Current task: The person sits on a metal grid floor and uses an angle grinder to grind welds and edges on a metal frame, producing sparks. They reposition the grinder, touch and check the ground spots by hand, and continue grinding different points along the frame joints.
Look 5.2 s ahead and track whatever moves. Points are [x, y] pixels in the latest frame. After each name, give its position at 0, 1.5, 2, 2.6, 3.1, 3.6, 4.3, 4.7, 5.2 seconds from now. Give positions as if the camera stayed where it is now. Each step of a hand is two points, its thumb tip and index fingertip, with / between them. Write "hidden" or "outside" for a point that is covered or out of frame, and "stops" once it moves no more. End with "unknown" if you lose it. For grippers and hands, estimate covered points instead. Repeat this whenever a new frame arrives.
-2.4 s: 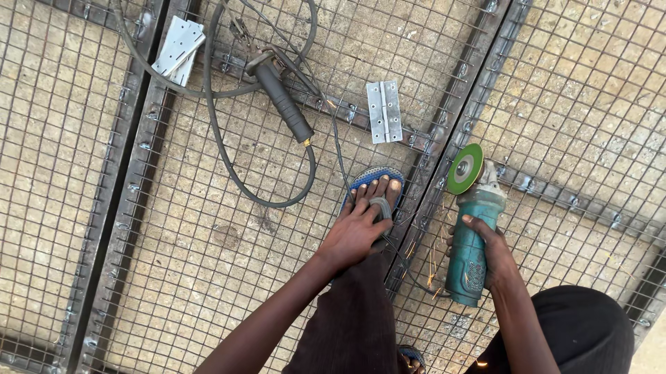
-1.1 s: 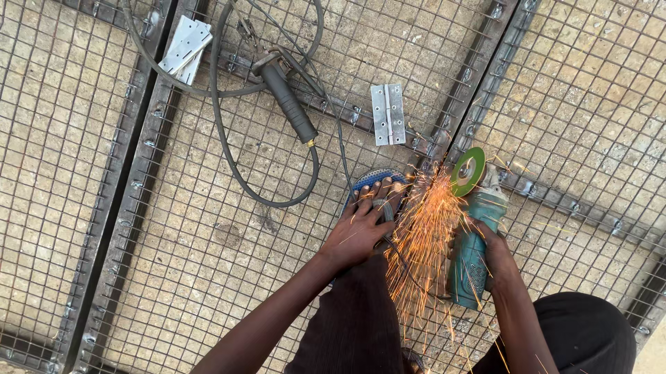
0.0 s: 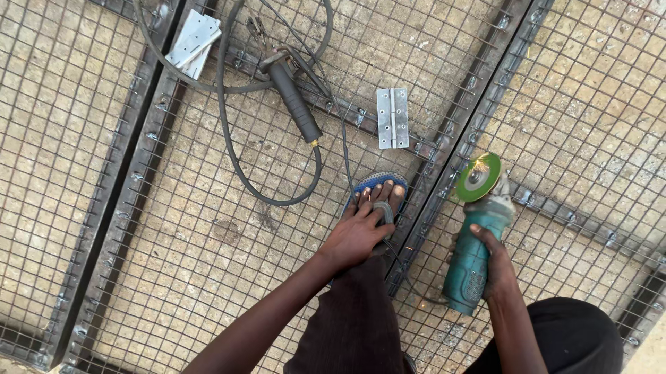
teal angle grinder with green disc: [478, 236] [421, 335] [406, 299] [414, 284] [430, 289] [431, 277] [461, 233] [445, 154] [444, 91]
left hand: [381, 246]/[389, 228] [290, 369]/[293, 350] [274, 334]/[277, 310] [270, 316]/[284, 294] [291, 326]/[296, 306] [289, 313]/[298, 290] [271, 264]/[282, 251] [275, 213]/[284, 186] [280, 156]/[285, 124]
right hand: [473, 227]/[461, 233] [408, 333]/[400, 331] [393, 297]/[387, 298] [403, 280]/[401, 279] [422, 284]/[416, 282] [419, 270]/[416, 271] [462, 231]/[440, 216] [436, 144]/[430, 157] [432, 75]/[430, 99]

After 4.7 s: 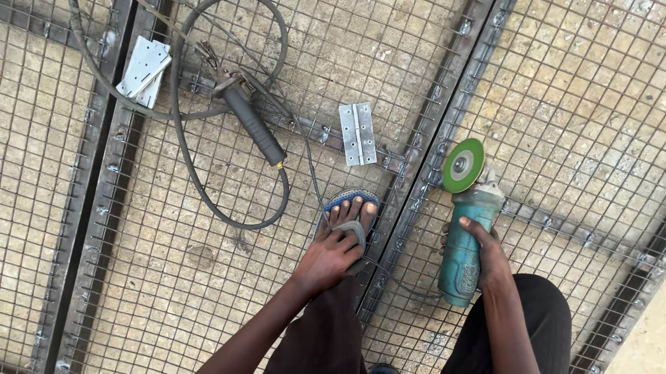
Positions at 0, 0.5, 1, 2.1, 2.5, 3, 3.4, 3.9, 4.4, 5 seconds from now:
teal angle grinder with green disc: [468, 224] [466, 180] [463, 154] [460, 162] [461, 172] [461, 183] [496, 170] [480, 125] [444, 63] outside
left hand: [353, 270]/[358, 251] [356, 233]/[358, 211] [352, 208]/[355, 187] [342, 205]/[351, 194] [348, 213]/[351, 204] [347, 224]/[350, 213] [405, 246]/[423, 202] [410, 217]/[440, 224] [412, 177]/[436, 160] [348, 51]/[318, 4]
right hand: [463, 221]/[456, 222] [459, 177]/[455, 181] [455, 151]/[450, 159] [452, 160]/[445, 169] [457, 169]/[444, 180] [455, 180]/[452, 187] [512, 181]/[477, 163] [481, 140]/[456, 131] [442, 77]/[408, 87] [404, 57]/[405, 47]

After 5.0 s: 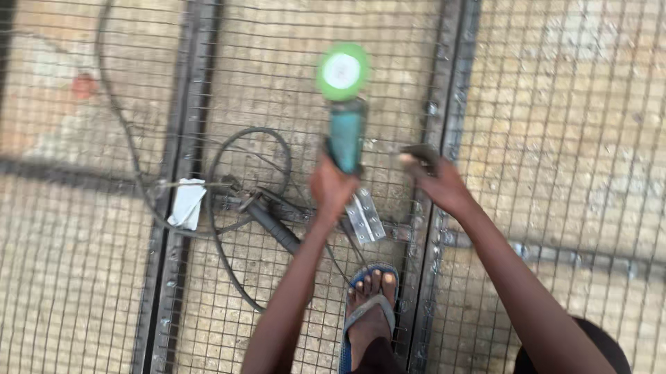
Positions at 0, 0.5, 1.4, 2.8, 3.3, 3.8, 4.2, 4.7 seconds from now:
teal angle grinder with green disc: [347, 116] [290, 81] [288, 83] [285, 93] stops
open silver butt hinge: [364, 216] [364, 216] [348, 203] [422, 225] [410, 224] [411, 220] stops
left hand: [360, 168]/[328, 140] [307, 128]/[273, 108] [317, 119]/[265, 90] [388, 285]/[384, 276] [384, 293]/[378, 283] [383, 297]/[380, 286] [384, 295]/[380, 284] [386, 293]/[382, 281]
right hand: [406, 166]/[406, 152] [494, 294]/[495, 294] [349, 218]/[368, 199] [432, 224]/[444, 225] [420, 220]/[430, 220] [419, 215]/[426, 215] stops

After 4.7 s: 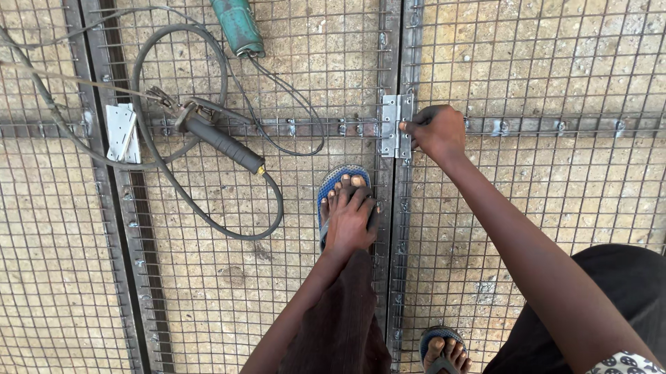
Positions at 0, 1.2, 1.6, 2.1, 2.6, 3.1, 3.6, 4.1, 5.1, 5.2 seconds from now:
open silver butt hinge: [396, 126] [399, 113] [390, 109] [393, 104] [394, 98] [396, 90] [398, 84] [413, 74] [364, 96] [368, 96]
left hand: [376, 214]/[371, 203] [372, 204]/[365, 192] [370, 202]/[366, 190] [373, 200]/[366, 186] [374, 191]/[369, 182] [375, 185]/[369, 176] [379, 180]/[371, 170] [377, 174]/[371, 165] [361, 108]/[351, 97] [364, 112]/[357, 101]
right hand: [399, 125]/[408, 129] [403, 113]/[410, 115] [394, 108]/[402, 111] [397, 105]/[411, 109] [407, 107]/[411, 103] [406, 96]/[415, 96] [409, 90]/[410, 91] [430, 82]/[427, 79] [605, 101]/[608, 83] unknown

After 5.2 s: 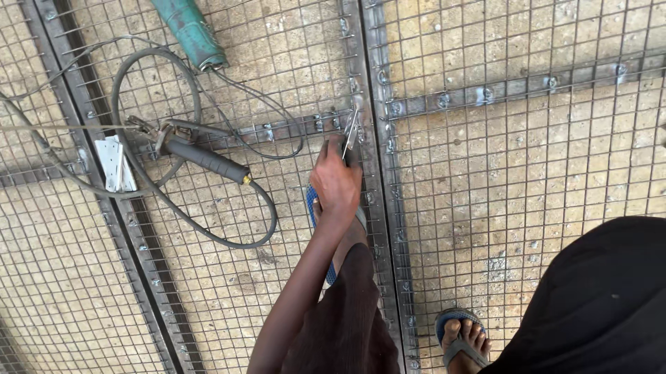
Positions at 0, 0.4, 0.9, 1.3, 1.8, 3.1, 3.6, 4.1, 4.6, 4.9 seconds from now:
open silver butt hinge: [352, 133] [366, 121] [371, 113] [359, 111] [351, 144] [383, 113] [378, 112] [379, 110] stops
left hand: [350, 149]/[342, 140] [361, 138]/[356, 126] [362, 127]/[358, 114] [349, 126]/[350, 113] [343, 145]/[341, 140] [346, 190]/[346, 186] [351, 189]/[351, 185] [352, 187]/[351, 183] stops

